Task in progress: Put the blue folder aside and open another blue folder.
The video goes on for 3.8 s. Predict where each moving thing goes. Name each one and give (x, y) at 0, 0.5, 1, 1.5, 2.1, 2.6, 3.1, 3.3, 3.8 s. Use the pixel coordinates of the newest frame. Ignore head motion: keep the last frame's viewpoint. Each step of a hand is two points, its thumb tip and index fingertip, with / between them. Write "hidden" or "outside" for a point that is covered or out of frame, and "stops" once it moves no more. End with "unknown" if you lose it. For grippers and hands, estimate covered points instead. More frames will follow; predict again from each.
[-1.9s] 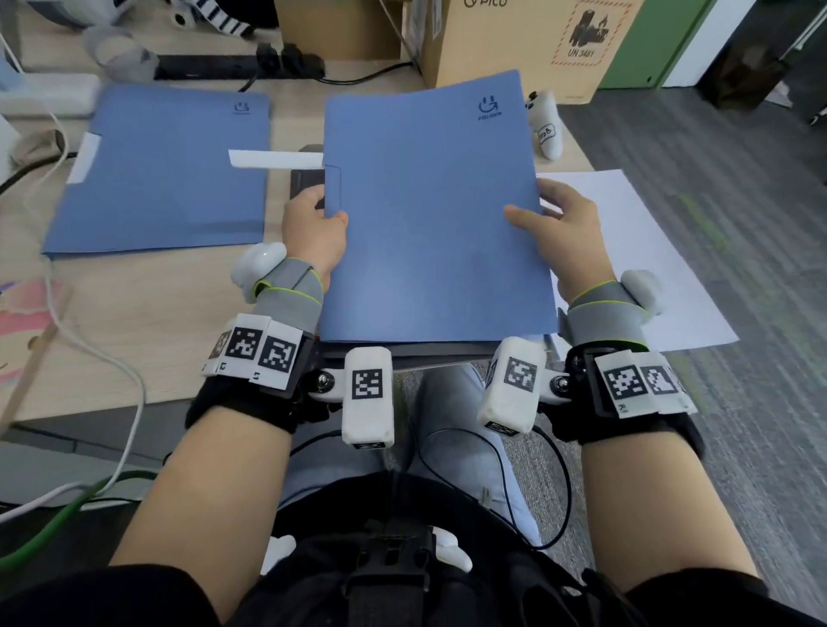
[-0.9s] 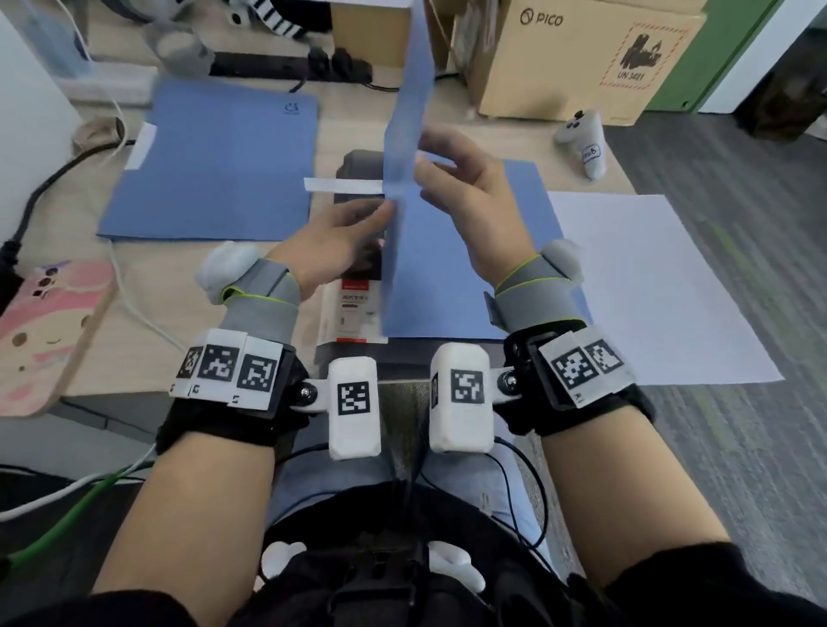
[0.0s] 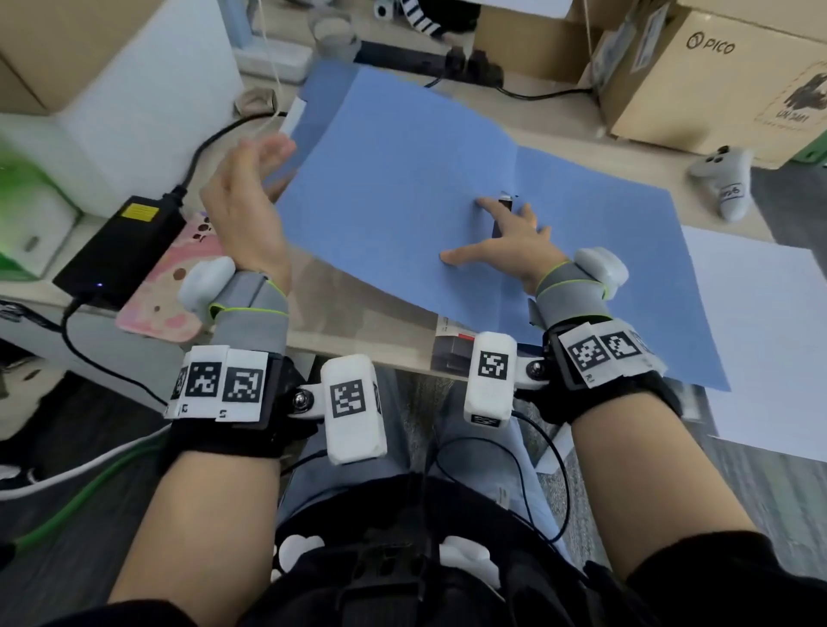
blue folder: (485, 226) (485, 222) (493, 234) (488, 238) (484, 231) (457, 231) stops
left hand: (251, 148)/(287, 146) (407, 184)/(418, 173) (507, 272)/(473, 203) (509, 281)/(476, 207) (553, 249)/(513, 219) (671, 272)/(662, 243) (770, 315)/(779, 310) (779, 323)/(790, 319) (762, 333)/(771, 329)
right hand: (443, 257)/(476, 201) (453, 252)/(477, 201) (522, 230)/(530, 211) (516, 246)/(495, 224) (546, 242)/(523, 216) (703, 258)/(692, 262) (793, 331)/(819, 317) (804, 349)/outside (818, 359)/outside

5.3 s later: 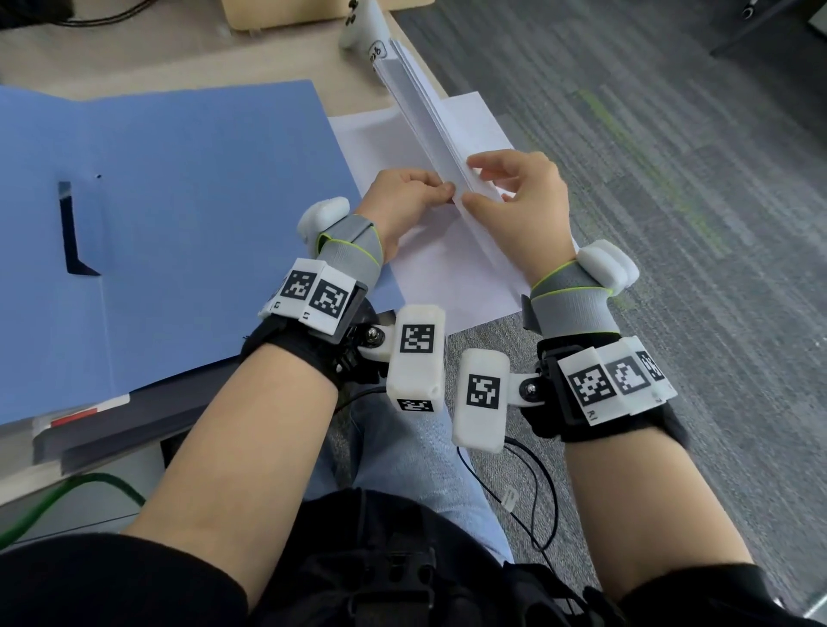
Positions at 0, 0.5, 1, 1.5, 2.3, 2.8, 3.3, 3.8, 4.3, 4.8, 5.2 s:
blue folder: (136, 239) (136, 239) (136, 239) (136, 239) (136, 239) (136, 239) (104, 251) (130, 243) (141, 238) (134, 233) (130, 233)
white paper sheets: (452, 168) (458, 170) (456, 187) (448, 45) (195, 50) (142, 115) (205, 192) (205, 190) (210, 214) (174, 218) (174, 218)
left hand: (453, 193)/(452, 201) (448, 192)/(445, 199) (465, 155)/(464, 161) (386, 115)/(350, 78) (116, 144)/(104, 112) (31, 138)/(55, 128) (27, 240)/(65, 207) (49, 266)/(101, 225) (75, 268)/(133, 235) (79, 275)/(127, 236) outside
right hand: (463, 190)/(467, 156) (452, 215)/(497, 155) (540, 213)/(531, 188) (596, 114)/(596, 23) (303, 169)/(310, 155) (265, 172)/(277, 146) (281, 226)/(315, 198) (280, 228)/(322, 205) (278, 232)/(327, 179) (171, 262)/(133, 221) (78, 293)/(106, 289)

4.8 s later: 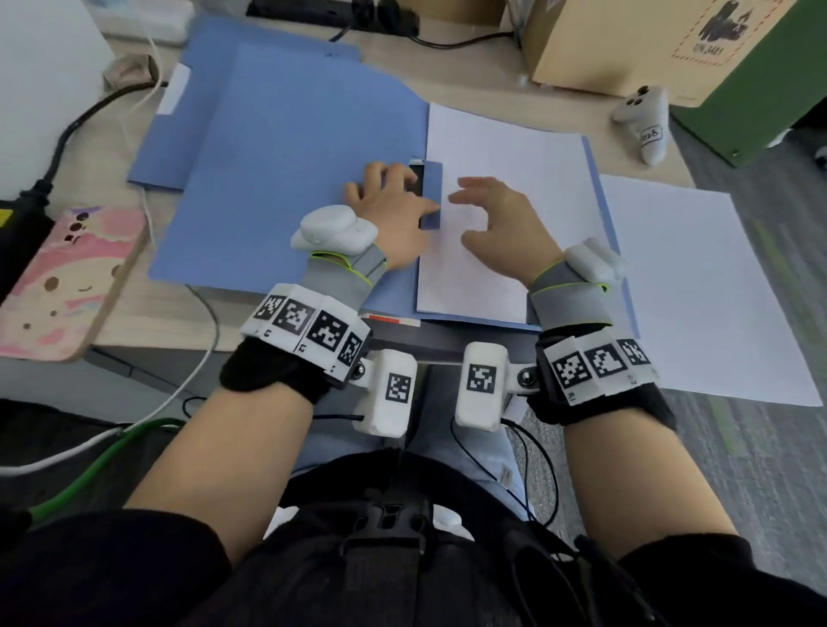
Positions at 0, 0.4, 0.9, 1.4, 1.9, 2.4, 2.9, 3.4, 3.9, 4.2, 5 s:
blue folder: (394, 200) (393, 200) (383, 199) (381, 183) (477, 159) (545, 198) (525, 221) (518, 220) (516, 215) (515, 193) (523, 161)
white label strip: hidden hidden hidden hidden (369, 150) (369, 150) (369, 150) (369, 150) (369, 150) (391, 137) (389, 130)
left hand: (409, 220)/(440, 205) (305, 205)/(322, 166) (175, 187)/(178, 174) (149, 90)/(192, 97) (448, 168)/(453, 146) (460, 231)/(492, 221) (451, 231)/(478, 227) (449, 226)/(478, 224) (452, 230)/(475, 228) (379, 124)/(414, 108) (369, 126)/(394, 136)
right hand: (473, 235)/(452, 196) (403, 231)/(421, 237) (359, 202)/(403, 222) (363, 184)/(407, 215) (430, 188)/(423, 181) (699, 183)/(645, 193) (637, 252)/(640, 266) (594, 232)/(620, 237) (587, 226)/(592, 203) (592, 216)/(598, 179) (594, 207)/(611, 169)

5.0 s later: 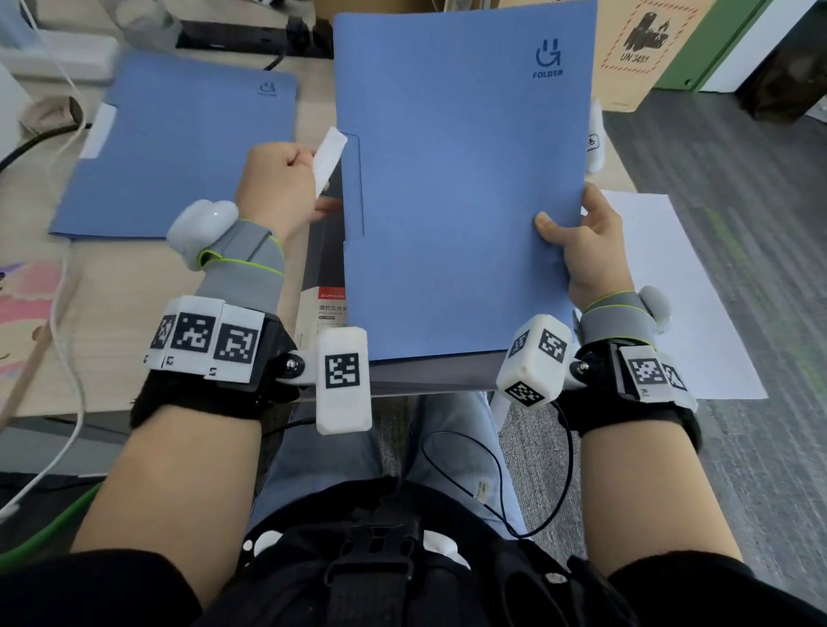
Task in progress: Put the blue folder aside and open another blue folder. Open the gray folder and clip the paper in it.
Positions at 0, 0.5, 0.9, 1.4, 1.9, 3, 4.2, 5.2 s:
blue folder: (463, 181) (453, 180) (431, 177) (355, 164) (252, 147) (175, 142) stops
white label strip: (328, 158) (335, 172) (322, 171) (247, 150) (136, 125) (95, 125) stops
translucent gray clip folder: (420, 371) (420, 371) (420, 371) (420, 371) (420, 371) (420, 371) (418, 269) (481, 267)
left hand: (297, 161)/(322, 171) (320, 122)/(320, 149) (305, 137)/(325, 153) (236, 220)/(230, 225) (104, 187)/(128, 181) (70, 173)/(50, 158) (352, 253)/(327, 244) (373, 227)/(347, 201)
right hand: (533, 223)/(544, 186) (521, 224)/(532, 187) (503, 220)/(511, 187) (422, 193)/(424, 167) (309, 159)/(318, 138) (249, 140)/(284, 135) (491, 259)/(518, 237) (599, 263)/(608, 244)

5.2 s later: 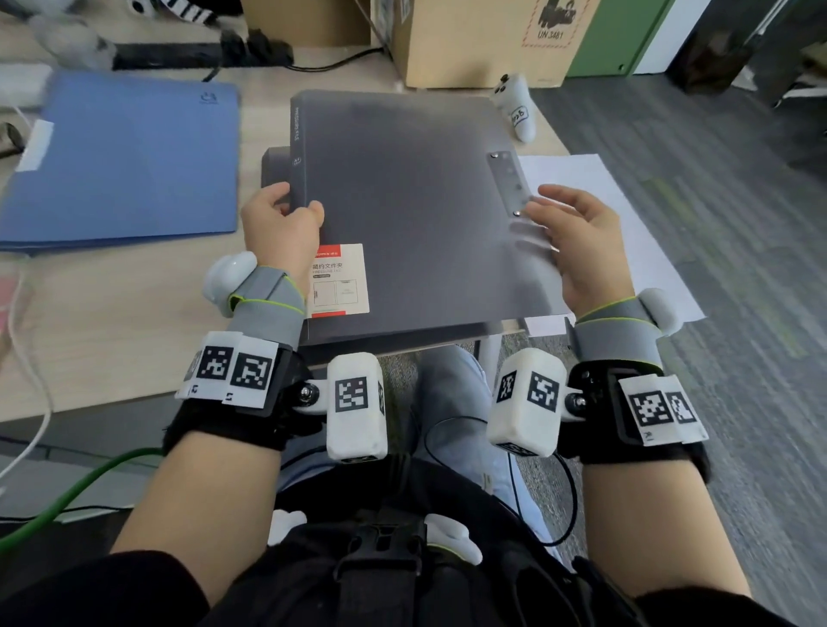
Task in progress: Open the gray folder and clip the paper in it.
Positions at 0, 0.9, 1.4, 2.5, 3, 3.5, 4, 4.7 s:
translucent gray clip folder: (413, 217) (458, 226) (473, 201) (292, 251) (324, 248) (338, 248) (341, 251) (352, 251)
left hand: (317, 205)/(290, 185) (360, 214)/(337, 200) (367, 231)/(361, 223) (64, 201)/(96, 211) (102, 258)/(133, 257) (121, 255)/(130, 256) (92, 183)/(115, 219) (271, 151)/(269, 137)
right hand: (527, 207)/(535, 190) (632, 238)/(605, 234) (563, 168)/(514, 153) (153, 223)/(184, 172) (224, 248)/(263, 188) (226, 263)/(273, 193) (227, 258)/(272, 195) (325, 167)/(322, 157)

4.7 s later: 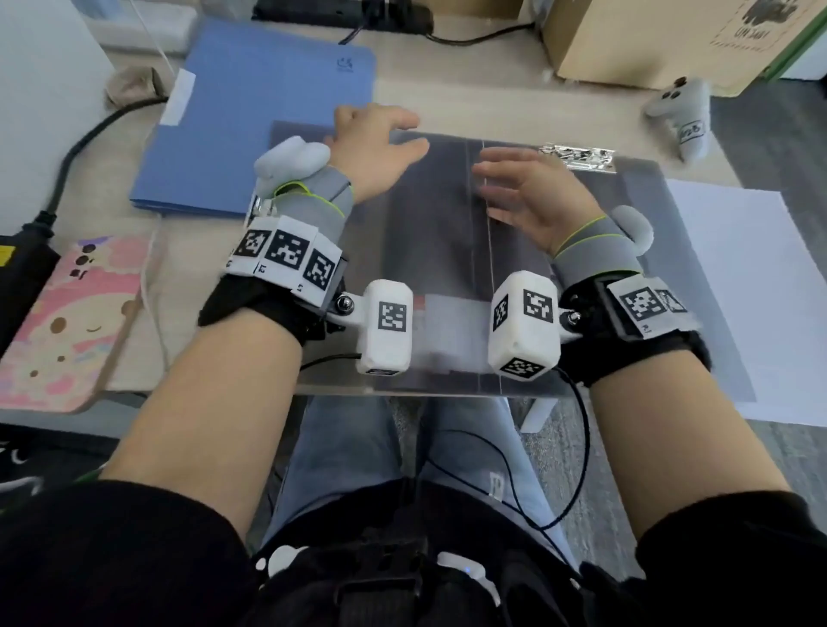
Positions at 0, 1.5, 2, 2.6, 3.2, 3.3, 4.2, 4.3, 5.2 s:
translucent gray clip folder: (481, 265) (456, 284) (461, 284) (471, 283) (471, 286) (471, 286) (488, 273) stops
white paper sheets: (749, 297) (749, 297) (749, 297) (749, 297) (749, 297) (749, 297) (749, 297) (736, 300) (770, 253)
left hand: (423, 144)/(418, 124) (539, 148)/(539, 147) (544, 146)/(540, 144) (570, 135)/(625, 118) (593, 157)/(632, 140) (591, 160)/(636, 137) (700, 288)/(732, 287) (707, 299)/(734, 296) (748, 262)/(753, 282)
right hand: (476, 169)/(474, 157) (547, 197)/(619, 166) (549, 194)/(618, 165) (550, 194)/(634, 169) (564, 200)/(640, 163) (572, 190)/(626, 175) (790, 295)/(815, 276) (780, 311)/outside (771, 297)/(780, 283)

